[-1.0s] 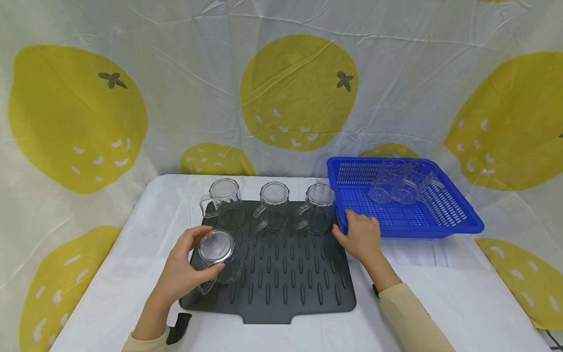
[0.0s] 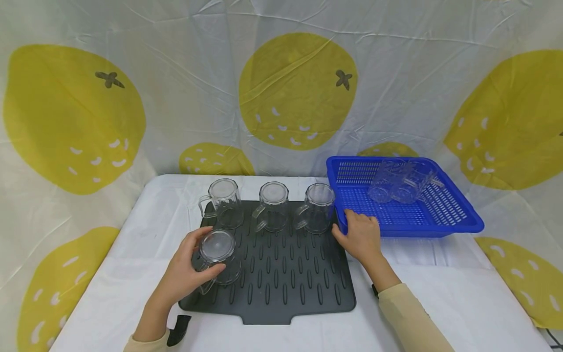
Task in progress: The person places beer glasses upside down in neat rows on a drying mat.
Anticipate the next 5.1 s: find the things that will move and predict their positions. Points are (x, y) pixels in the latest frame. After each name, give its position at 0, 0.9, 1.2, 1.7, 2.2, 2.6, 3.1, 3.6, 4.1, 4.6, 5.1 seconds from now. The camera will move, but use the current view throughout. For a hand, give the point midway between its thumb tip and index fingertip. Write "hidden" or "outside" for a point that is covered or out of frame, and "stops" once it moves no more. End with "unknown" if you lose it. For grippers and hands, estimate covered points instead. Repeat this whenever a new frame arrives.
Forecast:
left hand: (223, 248) (214, 257) (210, 263) (212, 284) (213, 289) stops
right hand: (346, 219) (347, 220) (347, 220) (361, 199) (390, 168) (407, 149) (413, 156) (404, 159) (398, 161) stops

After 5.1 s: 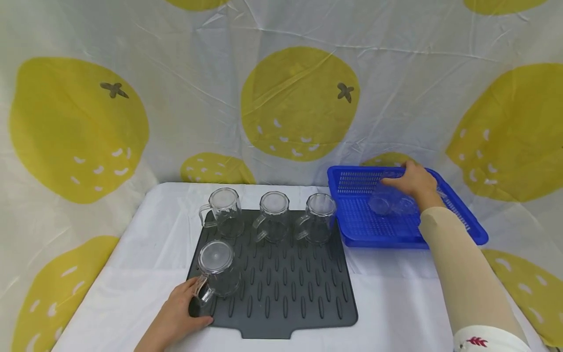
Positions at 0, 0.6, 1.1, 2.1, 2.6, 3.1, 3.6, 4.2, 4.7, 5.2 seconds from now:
clear glass beer mug: (386, 193) (385, 186) (377, 184) (358, 193) (341, 210) (329, 218) (314, 230) (298, 244) (297, 246) (293, 254)
left hand: (213, 301) (212, 301) (212, 301) (212, 301) (212, 300) (211, 300) (206, 299) (181, 271) (239, 268) (281, 276)
right hand: (400, 172) (400, 165) (391, 164) (369, 177) (352, 193) (336, 204) (320, 217) (303, 231) (301, 234) (299, 242)

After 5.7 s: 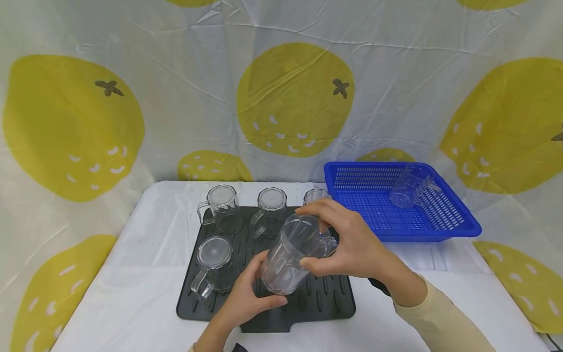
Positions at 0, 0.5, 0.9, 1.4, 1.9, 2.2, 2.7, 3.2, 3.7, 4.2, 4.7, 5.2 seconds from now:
clear glass beer mug: (291, 254) (288, 255) (279, 260) (276, 267) (275, 267) (274, 268) (272, 270) (272, 272) (272, 270) stops
left hand: (284, 274) (267, 271) (250, 267) (253, 265) (261, 260) (267, 259) (275, 263) (282, 267) (285, 267) (289, 267) (287, 261) (286, 258)
right hand: (303, 238) (315, 235) (314, 246) (307, 262) (300, 271) (296, 275) (288, 279) (312, 254) (361, 219) (358, 229) stops

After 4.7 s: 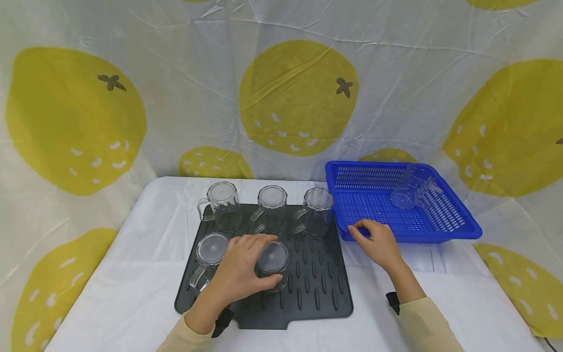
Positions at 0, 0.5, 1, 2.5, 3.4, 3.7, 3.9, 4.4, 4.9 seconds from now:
left hand: (285, 259) (285, 256) (271, 262) (201, 298) stops
right hand: (357, 229) (357, 229) (358, 229) (402, 189) (428, 159) (430, 166) (430, 170) stops

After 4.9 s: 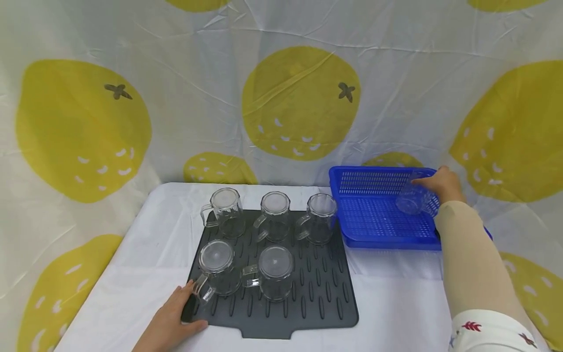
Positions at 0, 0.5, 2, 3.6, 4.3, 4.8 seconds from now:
clear glass beer mug: (416, 193) (419, 187) (414, 160) (366, 208) (341, 223) (328, 224)
right hand: (438, 176) (440, 167) (435, 137) (386, 195) (356, 209) (348, 213)

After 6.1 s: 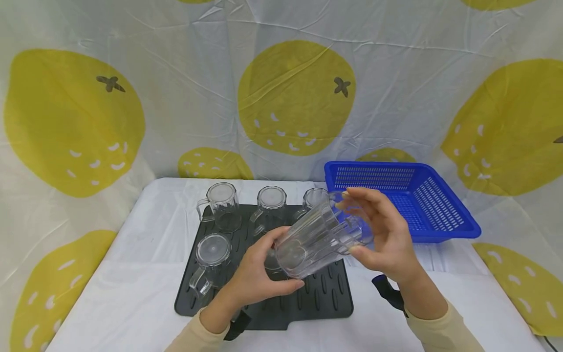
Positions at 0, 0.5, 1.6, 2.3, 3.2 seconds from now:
clear glass beer mug: (317, 238) (319, 240) (321, 249) (330, 258) (332, 266)
left hand: (302, 258) (288, 250) (317, 242) (337, 258) (340, 270)
right hand: (356, 218) (363, 230) (338, 262) (339, 268) (375, 225)

